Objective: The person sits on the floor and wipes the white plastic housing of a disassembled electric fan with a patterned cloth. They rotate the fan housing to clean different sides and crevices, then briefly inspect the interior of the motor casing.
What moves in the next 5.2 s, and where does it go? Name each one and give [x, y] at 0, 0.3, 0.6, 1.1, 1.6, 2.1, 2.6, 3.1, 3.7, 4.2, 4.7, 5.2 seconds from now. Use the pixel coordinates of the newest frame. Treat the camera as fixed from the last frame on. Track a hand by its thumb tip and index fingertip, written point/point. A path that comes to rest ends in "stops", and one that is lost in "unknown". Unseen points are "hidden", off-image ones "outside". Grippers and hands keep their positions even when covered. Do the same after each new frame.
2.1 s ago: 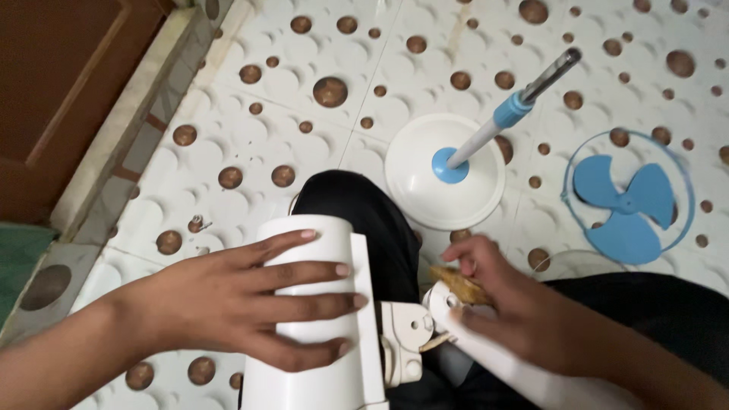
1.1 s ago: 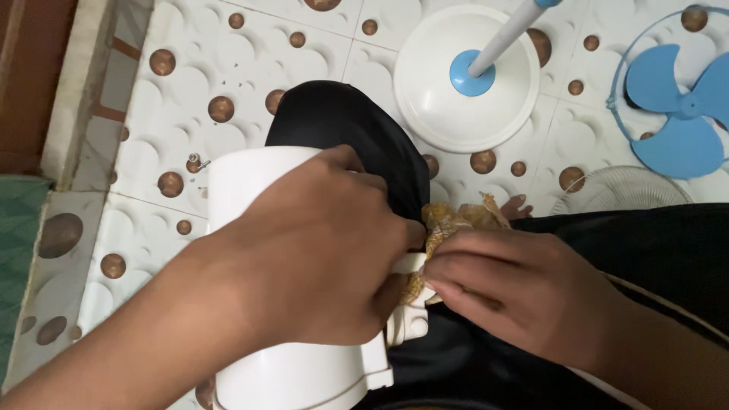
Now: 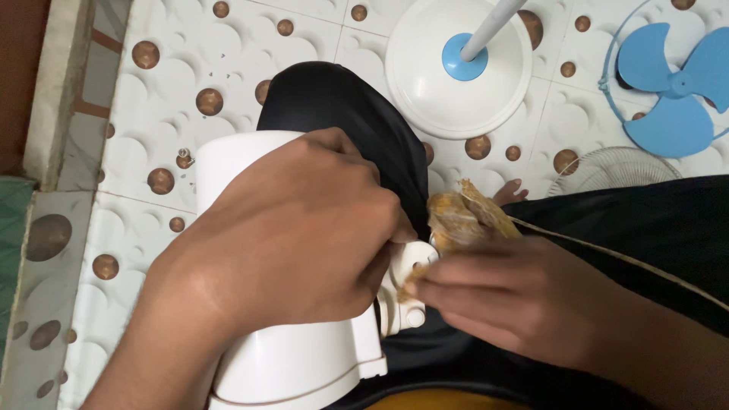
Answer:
yellow patterned cloth: [465, 225] [472, 227] [462, 225] [460, 219] [457, 224] [465, 230] [475, 229] [474, 228] [453, 217] [448, 212] [464, 219] [476, 226]
right hand: [439, 321]/[413, 289] [452, 326]/[426, 295] [449, 311]/[433, 288] [443, 308]/[418, 283] [442, 314]/[417, 286] [441, 315]/[412, 284] [453, 312]/[420, 286] [444, 314]/[412, 289] [437, 303]/[414, 277] [434, 295]/[412, 271] [430, 288]/[411, 264] [436, 307]/[414, 289]

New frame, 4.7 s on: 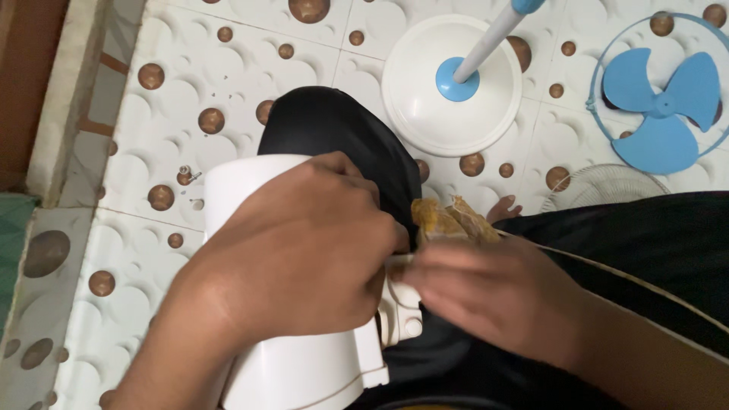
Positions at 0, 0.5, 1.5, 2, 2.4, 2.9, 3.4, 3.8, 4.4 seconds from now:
white fan motor housing with neck: [320, 310] [319, 306] [349, 256] [347, 272] [339, 271] [353, 197] [377, 154] [380, 168] [375, 160]
yellow patterned cloth: [452, 224] [463, 231] outside outside outside outside outside outside hidden
left hand: [361, 275]/[342, 272] [352, 272]/[351, 265] outside/[320, 227] [277, 389]/[320, 221] [259, 337]/[329, 179] [281, 129]/[298, 200] [338, 17]/[368, 81] [309, 63]/[357, 146] [333, 12]/[378, 66]
right hand: [425, 296]/[407, 273] [431, 315]/[410, 297] [478, 287]/[463, 200] [499, 310]/[460, 222] [507, 320]/[458, 225] [505, 271]/[464, 203] [507, 234]/[447, 233] [498, 246]/[491, 214] [545, 167]/[558, 84]

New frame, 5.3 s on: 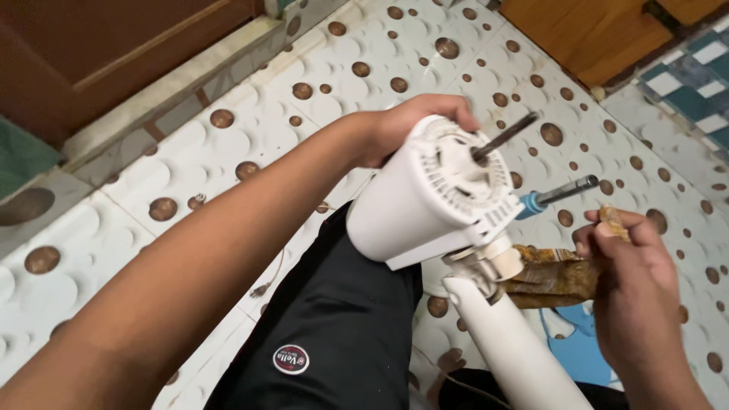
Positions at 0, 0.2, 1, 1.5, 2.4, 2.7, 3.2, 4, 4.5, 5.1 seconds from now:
white fan motor housing with neck: [444, 207] [423, 211] [338, 285] [343, 299] [385, 313] [387, 306] [398, 311] [402, 306] [399, 303] [394, 306]
yellow patterned cloth: [558, 273] [602, 251] [517, 346] [554, 356] [521, 374] [524, 379] [559, 389] [533, 357] [535, 368] [477, 346]
left hand: [470, 117]/[478, 149] [434, 122]/[434, 149] [332, 254]/[314, 190] [337, 262]/[307, 206] [426, 388]/[441, 334] [442, 377]/[458, 323] [449, 393]/[445, 341] [455, 375]/[448, 308] [452, 387]/[423, 312] [432, 360]/[438, 304]
right hand: [599, 226]/[590, 216] [628, 227]/[621, 219] [466, 393]/[473, 350] [496, 403]/[484, 358] outside/[525, 387] [483, 407]/[512, 359] [523, 409]/[528, 368] outside/[515, 360] outside/[512, 355] [495, 399]/[476, 338]

